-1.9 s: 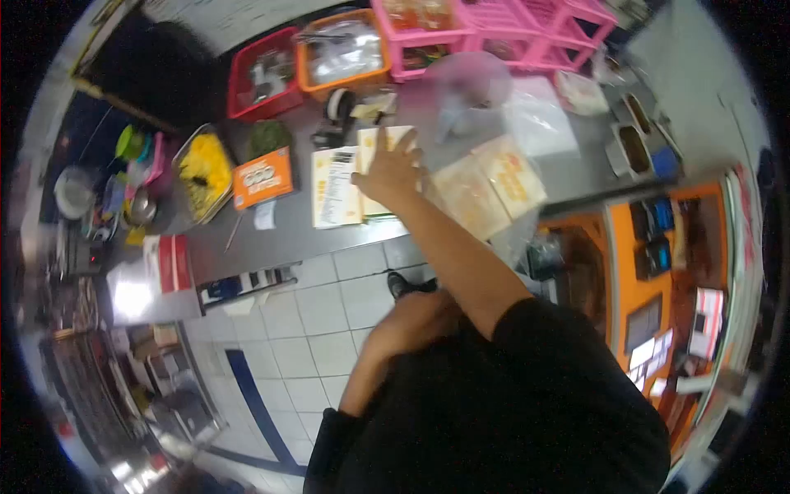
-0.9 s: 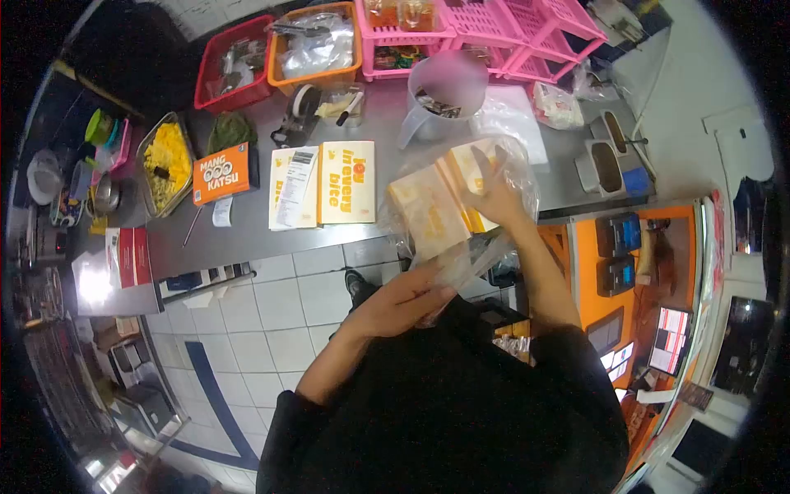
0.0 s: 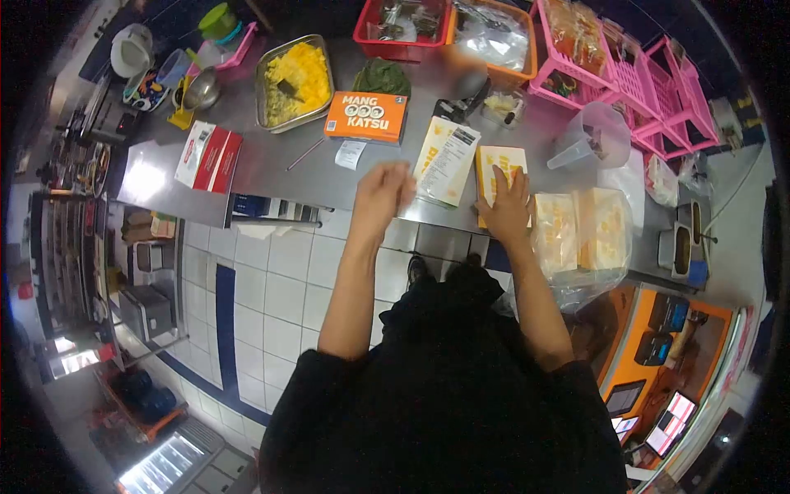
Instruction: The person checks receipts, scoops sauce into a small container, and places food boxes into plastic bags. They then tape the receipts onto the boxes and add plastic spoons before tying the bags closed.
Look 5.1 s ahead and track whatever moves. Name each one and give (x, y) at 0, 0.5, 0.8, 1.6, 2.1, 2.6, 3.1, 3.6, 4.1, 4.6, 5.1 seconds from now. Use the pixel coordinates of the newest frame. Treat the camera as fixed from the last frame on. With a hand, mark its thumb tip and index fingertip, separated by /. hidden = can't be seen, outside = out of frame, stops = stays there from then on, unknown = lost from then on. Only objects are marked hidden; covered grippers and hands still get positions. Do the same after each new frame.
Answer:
yellow and white food box: (502, 183) (500, 182) (501, 180) (501, 182) (490, 195) (488, 197) (492, 193) (596, 279) (564, 219) (559, 235) (559, 235)
yellow and white food box with receipt: (446, 161) (446, 161) (446, 161) (446, 161) (446, 161) (446, 161) (446, 161) (446, 161) (446, 161) (441, 150) (586, 225)
clear plastic bag of yellow boxes: (578, 245) (578, 245) (578, 245) (578, 245) (578, 245) (578, 245) (578, 245) (546, 236) (595, 244) (587, 252) (613, 248)
left hand: (409, 166)/(414, 167) (444, 108)/(436, 82) (452, 78)/(445, 88) (429, 89)/(423, 87) (490, 210)/(484, 222) (479, 215)/(471, 221) (469, 215)/(460, 215) (534, 289)/(529, 263) (587, 317)/(588, 291) (466, 172)/(443, 117) (649, 269)/(646, 186)
right hand: (480, 194)/(503, 164) (487, 197)/(514, 164) (487, 195)/(516, 164) (485, 199)/(513, 166) (488, 217)/(504, 182) (490, 225)/(502, 182) (480, 218)/(500, 180) (623, 288)/(620, 245) (573, 240)/(596, 208) (610, 280)/(620, 270) (688, 245)/(700, 228)

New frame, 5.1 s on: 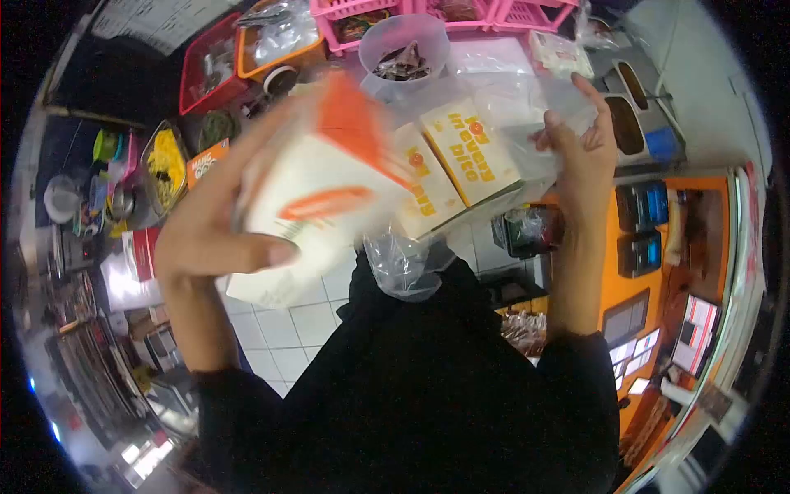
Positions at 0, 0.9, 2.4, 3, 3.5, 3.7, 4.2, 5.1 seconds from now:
yellow and white food box with receipt: (318, 191) (448, 150) (302, 172) stops
clear plastic bag of yellow boxes: (463, 173) (426, 174) (320, 187) stops
bunch of wrapped black plastic spoons: (266, 17) (266, 17) (266, 17) outside (211, 12) (202, 23) (184, 57) (157, 59)
left hand: (299, 240)/(315, 107) (369, 231)/(378, 205) (117, 194)/(124, 174) (191, 56)/(192, 51) (187, 20)/(197, 12) (177, 28)/(191, 26) (188, 46)/(196, 44) (172, 57)/(171, 56)
right hand: (553, 115)/(574, 77) (491, 159)/(500, 141) (220, 25)/(231, 24) outside (195, 12)/(197, 10) (193, 5)/(197, 12) (230, 20)/(247, 12) (193, 10)/outside

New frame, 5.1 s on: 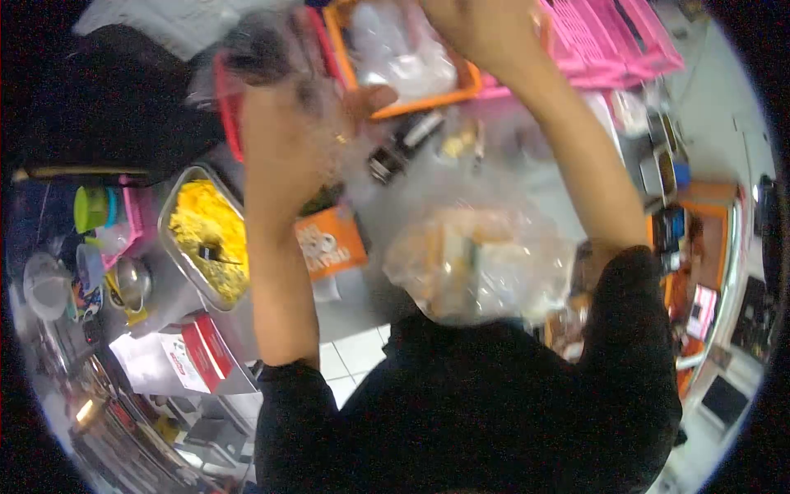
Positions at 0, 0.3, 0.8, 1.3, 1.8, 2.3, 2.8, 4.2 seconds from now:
yellow and white food box with receipt: (494, 266) (494, 266) (494, 266) (494, 266) (494, 266) (494, 266) (494, 266) (533, 351)
clear plastic bag of yellow boxes: (481, 262) (481, 262) (531, 284) (547, 310) (534, 283) (522, 280) (475, 238) (520, 299)
bunch of wrapped black plastic spoons: (265, 68) (378, 410) outside hidden hidden hidden hidden hidden
left hand: (349, 79)/(324, 71) (460, 188)/(392, 77) (636, 453)/(670, 433) (519, 339)/(519, 323) (507, 394)/(472, 371) (575, 381)/(590, 330) (573, 261)/(550, 250) (422, 316)/(423, 301)
right hand: outside (571, 326)/(606, 277) (634, 358)/(650, 313) (630, 387)/(652, 348) (680, 320)/(689, 282) (597, 373)/(626, 333) (525, 311)/(551, 249) (573, 340)/(547, 293)

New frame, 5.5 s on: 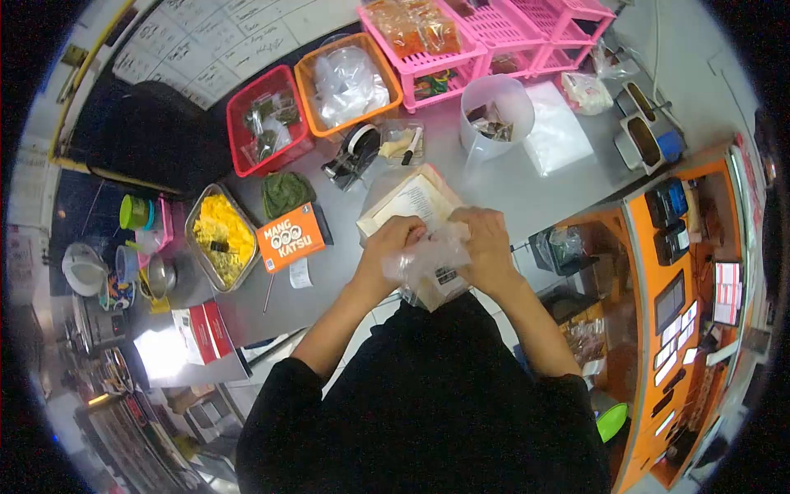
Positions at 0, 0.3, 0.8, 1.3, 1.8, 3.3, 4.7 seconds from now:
yellow and white food box with receipt: (417, 228) (417, 228) (417, 228) (417, 228) (417, 228) (417, 228) (627, 237)
clear plastic bag of yellow boxes: (420, 235) (414, 234) (423, 234) (420, 232) (420, 234) (455, 239) (703, 254)
left hand: (417, 228)/(416, 220) (420, 249)/(417, 248) (435, 238)/(437, 242) (434, 237)/(437, 239) (431, 237)/(434, 238) (404, 207)/(403, 207) (694, 279)/(693, 277)
right hand: (450, 248)/(449, 230) (441, 247)/(453, 241) (447, 219)/(443, 236) (444, 219)/(445, 234) (443, 218)/(442, 233) (442, 233)/(446, 221) (705, 270)/(704, 266)

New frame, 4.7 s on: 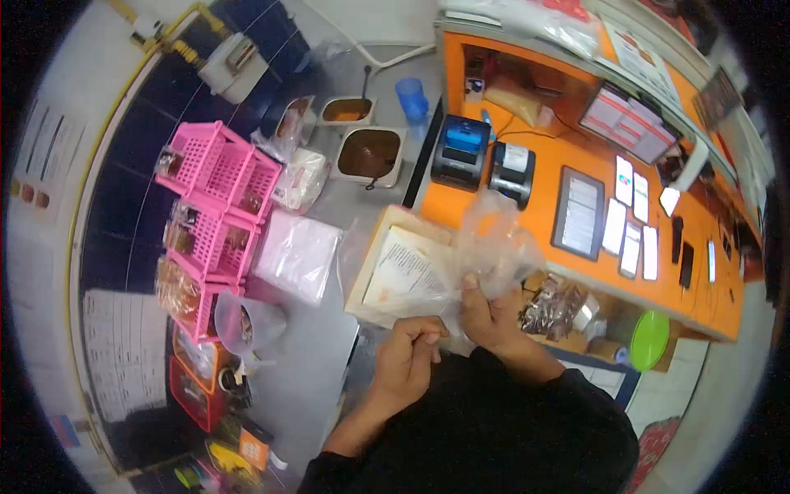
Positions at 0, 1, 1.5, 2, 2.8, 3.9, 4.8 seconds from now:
yellow and white food box with receipt: (413, 278) (442, 184) hidden hidden hidden hidden hidden
clear plastic bag of yellow boxes: (432, 272) (500, 140) (634, 27) hidden hidden hidden hidden
clear plastic bag: hidden hidden hidden hidden hidden (288, 260) (241, 439)
left hand: (431, 331)/(430, 327) (399, 228)/(445, 226) (388, 248)/(425, 236) (372, 272)/(393, 269) (385, 280)/(397, 278) (295, 328)/(303, 325) (263, 423)/(265, 415)
right hand: (459, 282)/(456, 276) (535, 45)/(530, 81) unknown

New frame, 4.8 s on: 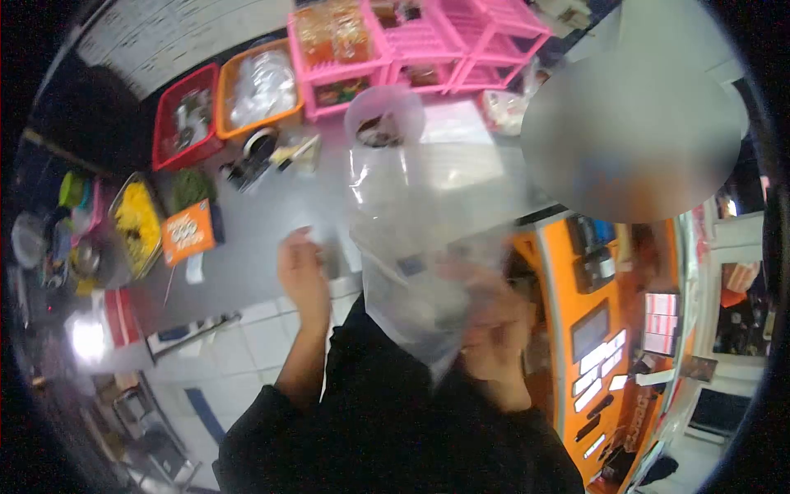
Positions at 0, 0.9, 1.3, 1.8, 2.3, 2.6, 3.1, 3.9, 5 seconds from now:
clear plastic bag: (426, 253) (214, 431) (169, 436) (161, 434) (140, 420) (128, 424) (118, 444) (138, 433) (108, 398)
red and white food box with receipt: hidden (106, 317) (106, 317) (106, 317) (106, 317) (106, 317) (106, 317) (93, 328) (75, 361)
red and white food box: hidden (128, 320) (128, 320) (128, 320) (128, 320) (128, 320) (128, 320) (128, 320) (113, 379)
left hand: (315, 236)/(321, 229) (163, 456)/(172, 443) (147, 445)/(150, 440) (145, 437)/(162, 439) (144, 442)/(149, 449) (142, 450)/(149, 458) (116, 435)/(101, 427) (130, 446)/(126, 442) (130, 430)/(122, 419)
right hand: (460, 330)/(459, 310) (236, 386)/(233, 372) (175, 412)/(178, 412) (156, 433)/(159, 430) (139, 411)/(135, 406) (113, 398)/(111, 398) (105, 428)/(101, 427) (91, 334)/(82, 313) (95, 382)/(99, 375)

